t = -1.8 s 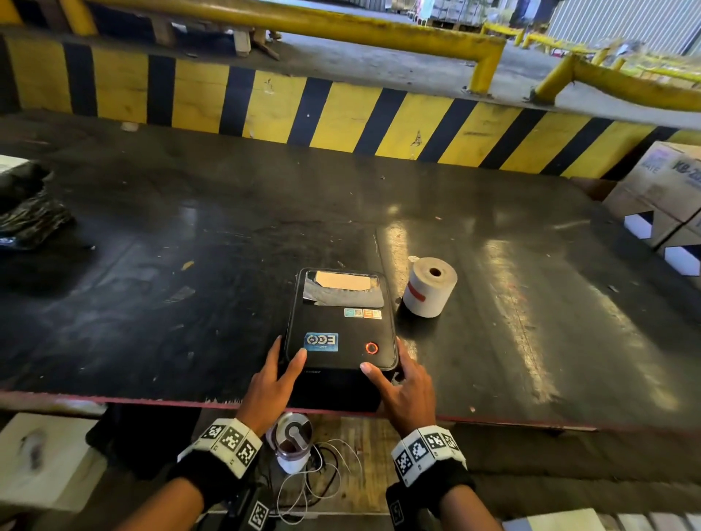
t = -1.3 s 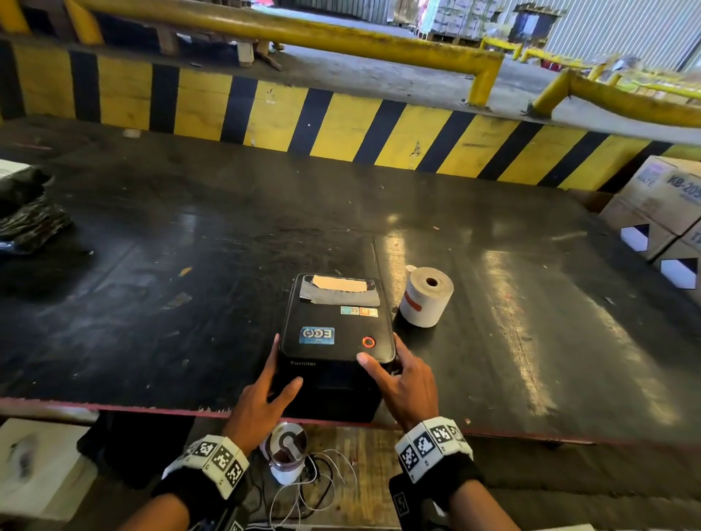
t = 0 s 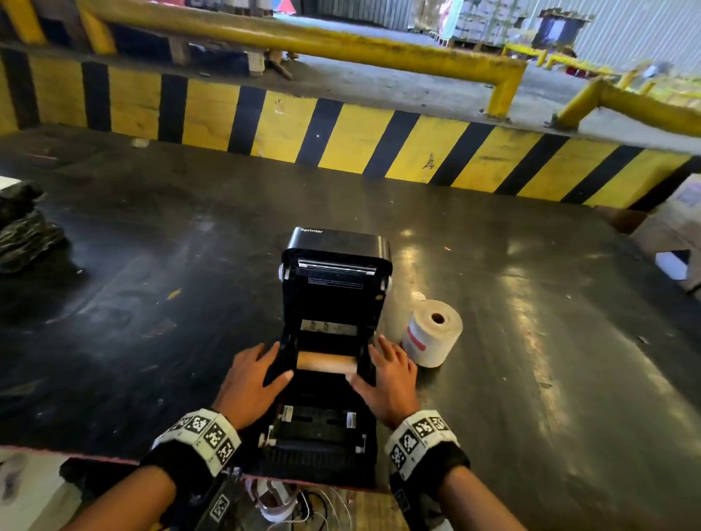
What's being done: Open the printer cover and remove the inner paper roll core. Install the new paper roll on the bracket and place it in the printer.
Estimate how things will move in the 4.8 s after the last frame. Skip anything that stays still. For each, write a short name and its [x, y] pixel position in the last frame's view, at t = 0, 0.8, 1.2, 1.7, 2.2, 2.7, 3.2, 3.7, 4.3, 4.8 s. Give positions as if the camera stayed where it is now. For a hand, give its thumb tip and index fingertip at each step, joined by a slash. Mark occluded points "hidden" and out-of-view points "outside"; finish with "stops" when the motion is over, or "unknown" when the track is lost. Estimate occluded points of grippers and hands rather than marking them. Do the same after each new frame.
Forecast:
white paper roll: [432, 333] [432, 333] [432, 333] [432, 333] [432, 333] [432, 333] [433, 328] [489, 346] [536, 364] [506, 387]
brown cardboard core: [326, 362] [447, 362] [503, 416] [473, 422] [434, 383] [433, 413] [441, 410] stops
black roll spindle bracket: hidden [483, 364] [536, 417] [504, 421] [486, 413] [472, 428] stops
black spindle end plate: hidden [414, 358] [456, 385] [451, 393] hidden hidden hidden hidden hidden hidden
red tape strip: [415, 339] [415, 339] [415, 339] [415, 339] [415, 339] [415, 339] [424, 346] [501, 333] [576, 374] [579, 402]
left hand: [289, 370]/[277, 340] [422, 367]/[420, 343] [457, 394]/[448, 375] [458, 394]/[443, 376] [432, 395]/[426, 381] [437, 397]/[423, 373] [434, 358]/[427, 342] [484, 330]/[477, 343] [560, 364]/[532, 355] [520, 375]/[494, 376]
right hand: [348, 372]/[367, 341] [483, 360]/[476, 349] [541, 410]/[536, 417] [508, 409]/[503, 413] [517, 403]/[515, 409] [486, 400]/[486, 389] [431, 347]/[435, 322] [531, 354]/[513, 346] [565, 366]/[560, 347] [568, 384]/[562, 385]

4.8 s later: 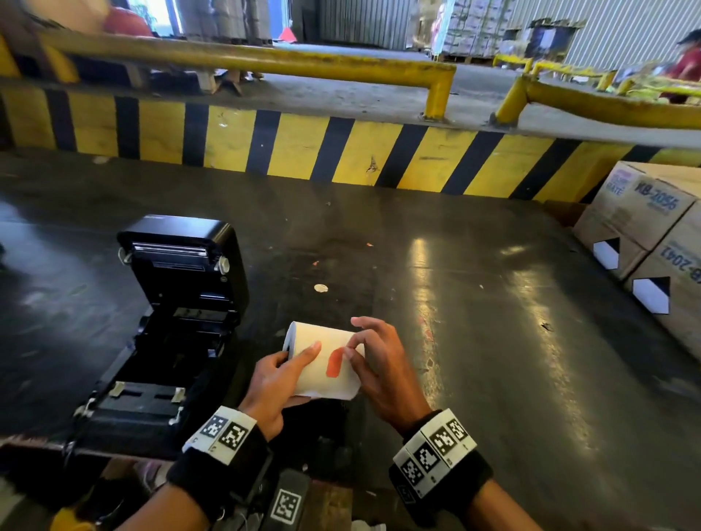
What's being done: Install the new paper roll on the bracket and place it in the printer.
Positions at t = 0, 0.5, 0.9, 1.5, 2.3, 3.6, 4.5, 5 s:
white paper roll: [324, 361] [307, 371] [289, 384] [257, 379] [267, 344] [311, 340] [372, 335] [368, 333]
black roll spindle bracket: [338, 413] [338, 413] [338, 413] [306, 414] [351, 332] [355, 336] [341, 328] [333, 331]
black spindle end plate: hidden hidden hidden hidden hidden hidden [307, 373] [314, 323]
red tape strip: [334, 362] [370, 395] [372, 439] stops
left hand: [318, 345]/[312, 350] [300, 353]/[293, 364] [280, 367]/[275, 376] [239, 368]/[234, 374] [242, 339]/[246, 334] [294, 330]/[289, 319] [287, 377]/[300, 359] [309, 343]/[315, 313]
right hand: [349, 350]/[347, 352] [376, 386]/[384, 388] [368, 439]/[372, 429] [330, 404]/[341, 403] [388, 330]/[390, 331] [326, 332]/[350, 302] [399, 319]/[387, 317] [388, 313]/[385, 309]

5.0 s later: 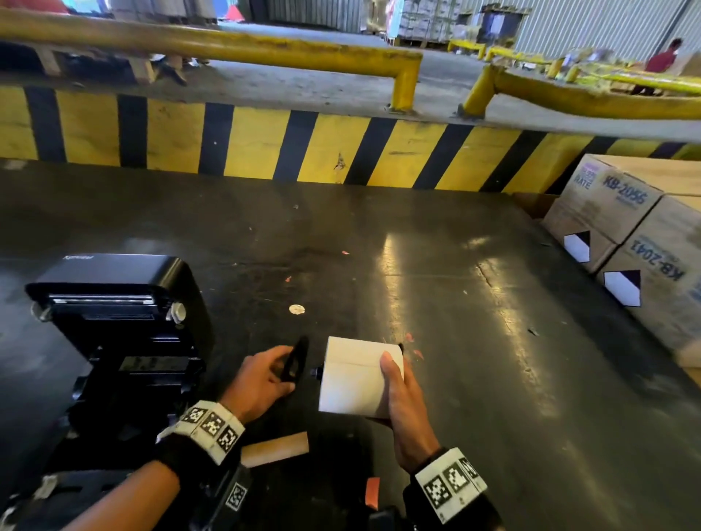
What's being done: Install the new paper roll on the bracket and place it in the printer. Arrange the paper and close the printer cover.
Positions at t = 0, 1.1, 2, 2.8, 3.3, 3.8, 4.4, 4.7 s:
white paper roll: [360, 378] [143, 405] [76, 410] [108, 413] [115, 412] [107, 415] stops
black roll spindle bracket: [319, 373] [194, 373] hidden hidden hidden hidden hidden hidden
black spindle end plate: [295, 362] [89, 412] hidden hidden hidden hidden hidden hidden
left hand: [291, 389]/[295, 350] [88, 426]/[96, 382] [41, 404]/[57, 389] [73, 419]/[81, 399] [75, 445]/[66, 394] [66, 448]/[64, 440] [64, 458]/[51, 442] [59, 468]/[52, 441]
right hand: [384, 354]/[378, 346] [160, 377]/[165, 361] [73, 423]/[146, 354] [100, 430]/[171, 372] [119, 440]/[171, 391] [118, 440]/[140, 454] [142, 452]/[152, 451] [130, 454]/[132, 468]

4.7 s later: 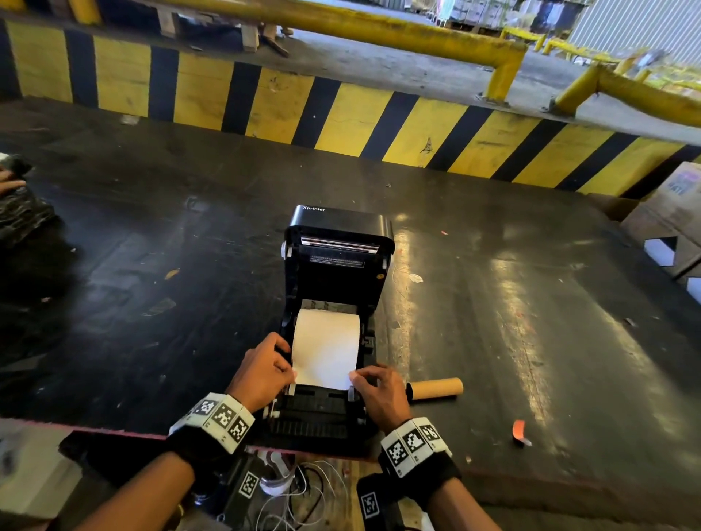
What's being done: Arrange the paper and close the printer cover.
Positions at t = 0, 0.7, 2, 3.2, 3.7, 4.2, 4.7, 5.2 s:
white paper roll: [326, 343] [327, 341] [329, 343] [329, 341] [327, 341] [327, 345] [325, 360] [326, 360]
left hand: [296, 374]/[290, 353] [298, 371]/[290, 356] [299, 377]/[295, 363] [295, 421]/[289, 423] [307, 416]/[300, 417] [292, 449]/[298, 441] [298, 478]/[304, 470] [276, 464]/[280, 431]
right hand: [346, 372]/[344, 383] [346, 376]/[346, 387] [356, 376]/[358, 381] [329, 409]/[334, 409] [330, 406]/[325, 407] [336, 425]/[328, 428] [330, 479]/[320, 475] [326, 501]/[320, 496]

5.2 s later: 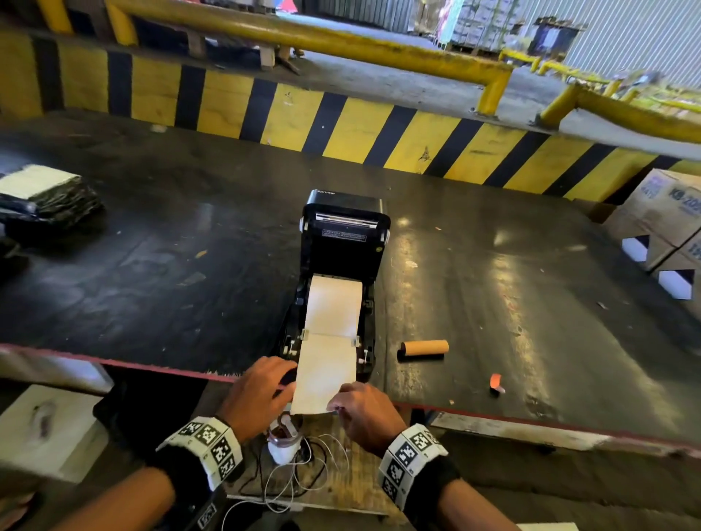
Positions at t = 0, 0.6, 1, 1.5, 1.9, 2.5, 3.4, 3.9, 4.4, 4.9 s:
black label printer cover: [344, 233] [344, 233] [343, 235] [348, 225] [343, 233] [339, 279] [335, 305] stops
left hand: [295, 380]/[297, 359] [288, 361]/[283, 370] [296, 322]/[289, 313] [328, 227]/[324, 204] [320, 227]/[317, 211] [305, 309]/[305, 263] [285, 377]/[294, 316] [286, 366]/[290, 326] [286, 362]/[292, 323] [291, 356]/[290, 323]
right hand: [334, 408]/[329, 408] [361, 250]/[360, 232] [363, 220]/[372, 204] [372, 217]/[368, 215] [373, 238]/[386, 216] [367, 311]/[378, 274] [362, 383]/[370, 323] [361, 383]/[370, 331] stops

